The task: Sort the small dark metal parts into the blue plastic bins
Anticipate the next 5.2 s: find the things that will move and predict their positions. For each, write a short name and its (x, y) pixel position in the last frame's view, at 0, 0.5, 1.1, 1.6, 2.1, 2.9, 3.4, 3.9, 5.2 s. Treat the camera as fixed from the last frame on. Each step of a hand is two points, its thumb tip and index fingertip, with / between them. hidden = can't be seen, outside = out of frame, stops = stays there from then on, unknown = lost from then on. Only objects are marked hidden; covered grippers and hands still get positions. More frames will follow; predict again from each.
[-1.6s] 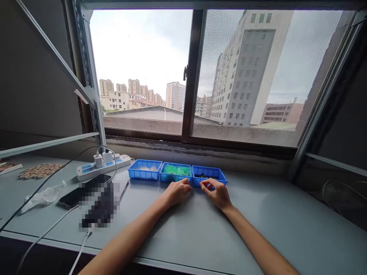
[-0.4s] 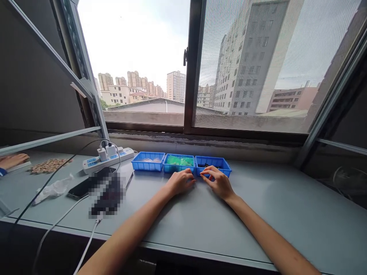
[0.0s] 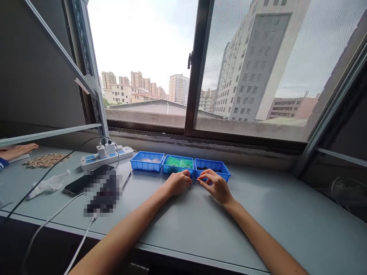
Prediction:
blue plastic bin: (212, 167) (212, 167) (212, 167) (212, 167) (212, 167) (212, 167) (211, 172) (218, 184) (222, 192)
pile of small dark metal parts: (206, 168) (206, 168) (206, 168) (206, 168) (206, 168) (206, 168) (208, 169) (217, 182) (216, 191)
left hand: (190, 183)/(192, 185) (190, 183)/(189, 184) (192, 182)/(187, 186) (187, 180)/(192, 180) (192, 185)/(190, 185) (191, 186)/(190, 187) (200, 178)/(201, 178) (208, 191)/(199, 187) (216, 201)/(221, 187)
right hand: (198, 179)/(198, 182) (202, 179)/(200, 183) (204, 184)/(203, 186) (208, 185)/(206, 188) (203, 188)/(201, 188) (206, 179)/(203, 177) (211, 172)/(212, 178) (221, 176)/(224, 178) (221, 175)/(229, 182)

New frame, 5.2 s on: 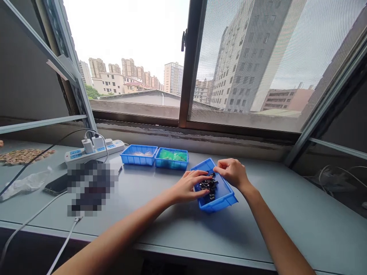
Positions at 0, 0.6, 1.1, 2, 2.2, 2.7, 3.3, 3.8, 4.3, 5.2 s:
blue plastic bin: (215, 186) (213, 186) (214, 184) (213, 186) (213, 186) (213, 187) (214, 187) (215, 187) (210, 187) (204, 182)
pile of small dark metal parts: (209, 186) (208, 187) (209, 186) (208, 187) (208, 187) (209, 188) (210, 189) (210, 189) (206, 192) (206, 196)
left hand: (209, 194)/(214, 180) (207, 196)/(212, 177) (215, 198)/(211, 173) (213, 199)/(210, 175) (213, 200)/(210, 175) (213, 202)/(211, 175) (214, 204)/(212, 175) (215, 207)/(212, 175) (213, 209)/(210, 177) (209, 198)/(209, 181)
right hand: (215, 167)/(222, 175) (210, 167)/(203, 159) (208, 166)/(202, 159) (206, 166)/(201, 157) (205, 166)/(200, 158) (204, 166)/(201, 159) (206, 167)/(201, 160) (205, 168)/(203, 160) (207, 183)/(212, 168) (205, 201)/(211, 176)

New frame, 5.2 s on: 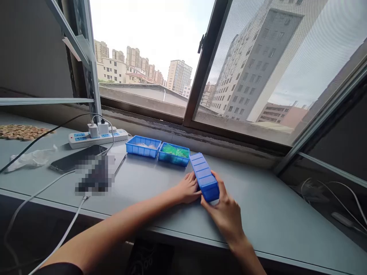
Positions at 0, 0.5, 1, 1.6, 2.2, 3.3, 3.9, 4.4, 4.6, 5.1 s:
blue plastic bin: (204, 177) (215, 169) (210, 160) (209, 161) (209, 160) (213, 160) stops
blue plastic bin: (174, 154) (174, 154) (174, 154) (174, 154) (174, 154) (174, 154) (174, 154) (172, 159) (172, 159) (182, 160)
pile of small dark metal parts: (204, 190) (203, 192) (200, 191) (199, 187) (196, 184) (202, 186) stops
bunch of green plastic bags: (174, 151) (174, 151) (174, 151) (174, 151) (174, 151) (174, 151) (177, 151) (178, 158) (178, 157) (188, 160)
left hand: (206, 193)/(206, 178) (210, 190)/(204, 174) (206, 182)/(202, 174) (205, 190)/(205, 178) (198, 184)/(185, 169) (211, 197)/(195, 169) (181, 164)/(182, 158) (176, 166)/(178, 164) (178, 166)/(179, 163) (185, 168)/(187, 166)
right hand: (204, 194)/(211, 173) (213, 185)/(223, 165) (224, 156)/(219, 157) (212, 162)/(219, 158) (213, 161)/(213, 163) (203, 189)/(205, 184) (204, 190)/(209, 187) (205, 170)/(206, 168) (206, 165)/(205, 166) (206, 160)/(204, 157)

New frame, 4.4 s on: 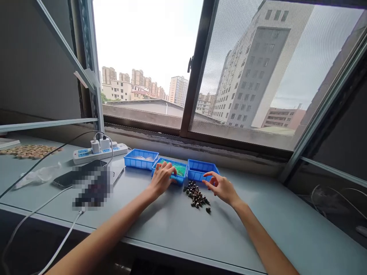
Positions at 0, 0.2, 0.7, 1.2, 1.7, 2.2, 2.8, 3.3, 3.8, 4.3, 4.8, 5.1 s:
blue plastic bin: (170, 171) (170, 171) (179, 172) (186, 176) (182, 177) (188, 168) (202, 161) (190, 168) (176, 153) (175, 162) stops
bunch of green plastic bags: (175, 170) (175, 169) (183, 172) (185, 179) (175, 192) (176, 187) (175, 198) stops
left hand: (174, 177)/(175, 175) (175, 178)/(176, 175) (182, 180)/(183, 178) (183, 173)/(183, 168) (173, 165)/(170, 175) (169, 170)/(163, 166) (183, 186)/(182, 186) (188, 182)/(188, 178) (172, 161)/(176, 162) (171, 166)/(174, 167) stops
right hand: (202, 180)/(204, 179) (203, 176)/(203, 177) (201, 170)/(201, 168) (192, 183)/(198, 170) (184, 198)/(188, 179) (191, 189)/(196, 173) (212, 170)/(220, 161) (207, 171)/(207, 161) (206, 177)/(203, 171) (207, 179)/(203, 171) (204, 181)/(203, 169) (204, 182)/(202, 169)

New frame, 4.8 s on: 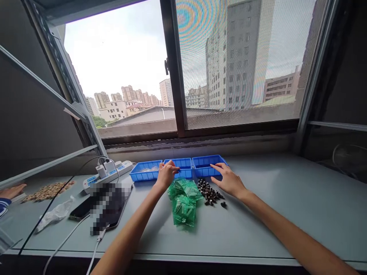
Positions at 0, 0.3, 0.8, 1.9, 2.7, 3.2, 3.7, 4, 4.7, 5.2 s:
blue plastic bin: (146, 171) (146, 171) (143, 173) (141, 172) (149, 211) (150, 195) (142, 200) (147, 198) (152, 176) (141, 166)
bunch of clear plastic bags: (148, 170) (148, 170) hidden hidden (164, 206) (162, 195) (153, 209) (157, 210) (151, 205) (151, 205)
left hand: (177, 172)/(181, 171) (178, 172)/(182, 171) (164, 170)/(160, 165) (158, 173)/(158, 171) (175, 238)/(179, 231) (152, 205)/(152, 193) (150, 200)/(153, 188) (159, 205)/(157, 192) (163, 188)/(171, 185) (147, 173)/(159, 167)
right hand: (213, 176)/(209, 165) (213, 177)/(208, 165) (216, 170)/(213, 167) (219, 170)/(215, 168) (168, 213)/(179, 183) (169, 189)/(176, 173) (161, 212)/(156, 187) (167, 215)/(154, 194) (174, 181)/(180, 157) (194, 257)/(186, 234)

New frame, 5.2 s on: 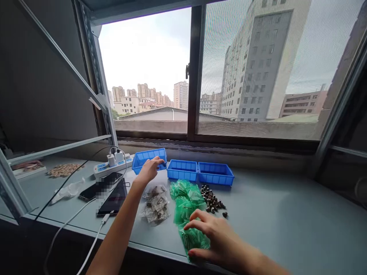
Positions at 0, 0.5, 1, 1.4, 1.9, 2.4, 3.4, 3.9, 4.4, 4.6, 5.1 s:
blue plastic bin: (150, 160) (154, 166) stops
left hand: (154, 167)/(165, 164) (152, 172)/(163, 169) (157, 171)/(165, 171) (160, 171)/(167, 172) (198, 188)/(201, 189) (200, 205)/(201, 186) (211, 175)/(207, 175) (209, 181)/(204, 177) (209, 182)/(205, 178) (210, 181)/(208, 177) (207, 179)/(208, 180)
right hand: (190, 257)/(184, 233) (187, 254)/(187, 241) (186, 209)/(180, 198) (204, 178)/(203, 174) (209, 184)/(206, 185) (215, 192)/(216, 193) (213, 178)/(213, 172) (210, 176)/(208, 173) (207, 176)/(209, 172) (209, 177)/(209, 173) (208, 179)/(207, 175)

